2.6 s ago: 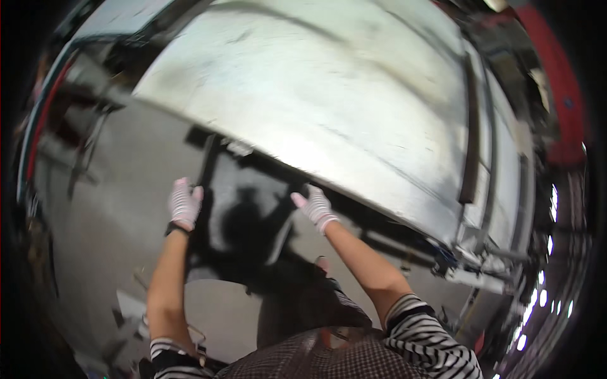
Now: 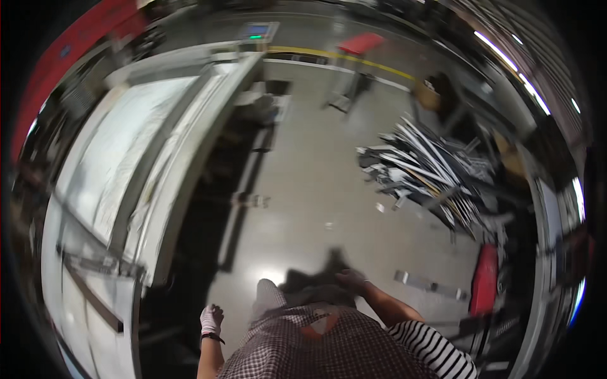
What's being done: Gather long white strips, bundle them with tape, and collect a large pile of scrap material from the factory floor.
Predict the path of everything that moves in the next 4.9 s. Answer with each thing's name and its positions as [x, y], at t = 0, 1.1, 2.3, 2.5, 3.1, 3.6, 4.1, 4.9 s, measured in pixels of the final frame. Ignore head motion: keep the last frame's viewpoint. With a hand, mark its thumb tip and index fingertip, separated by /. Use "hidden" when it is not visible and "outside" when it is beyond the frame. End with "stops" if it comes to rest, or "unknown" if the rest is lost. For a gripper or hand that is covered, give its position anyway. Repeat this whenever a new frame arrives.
pile of black and white scrap strips: [432, 178] [432, 178] [432, 178] [432, 178] [432, 178] [432, 178] [432, 178] [417, 161]
left hand: [213, 301]/[217, 302] [402, 100]/[401, 101] [414, 79]/[410, 80] [417, 81]/[414, 82] [440, 93]/[437, 94] [436, 102]/[434, 103] [435, 117]/[430, 116] [446, 137]/[439, 139]
right hand: [339, 272]/[337, 277] [398, 210]/[396, 214] [390, 100]/[387, 102] [390, 99]/[388, 102] [415, 95]/[412, 98] [411, 105]/[409, 107] [387, 124]/[385, 127] [430, 163]/[431, 166]

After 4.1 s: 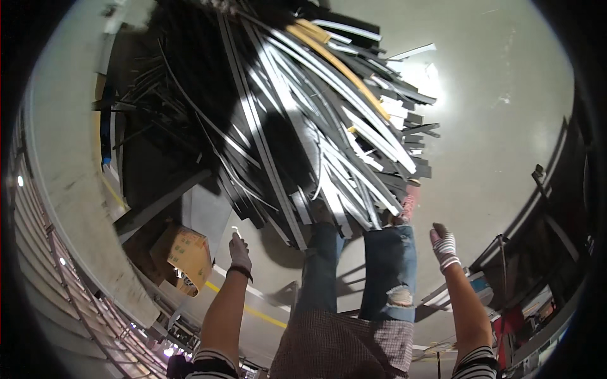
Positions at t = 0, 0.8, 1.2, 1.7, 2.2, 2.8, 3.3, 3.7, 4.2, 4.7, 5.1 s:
pile of black and white scrap strips: [294, 118] [274, 125] [274, 125] [284, 108] [313, 124] [310, 130] [267, 131] [287, 138] [293, 148] [303, 139] [269, 134]
left hand: [234, 232]/[242, 238] [216, 172]/[232, 171] [240, 185]/[240, 191] [277, 166]/[274, 171] [373, 232]/[371, 236] [190, 137]/[189, 134] [170, 149]/[171, 152] [314, 229]/[311, 222] [258, 219]/[263, 215] [249, 206]/[254, 199] [283, 238]/[290, 239]
right hand: [431, 232]/[433, 225] [379, 89]/[380, 76] [342, 20]/outside [382, 44]/[376, 37] [445, 146]/[445, 131] [413, 69]/[414, 62] [414, 68]/[417, 60] [407, 71]/[410, 63] [405, 65]/[406, 56] [383, 73]/[390, 68] [420, 78]/[424, 71]

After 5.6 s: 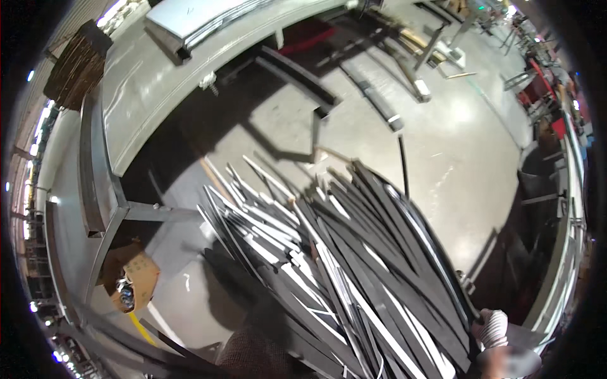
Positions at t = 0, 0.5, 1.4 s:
pile of black and white scrap strips: [351, 280] [423, 256] [554, 109]
left hand: [319, 352]/[318, 354] [317, 327]/[315, 328] [533, 91]/[527, 99]
right hand: [477, 327]/[485, 323] outside unknown

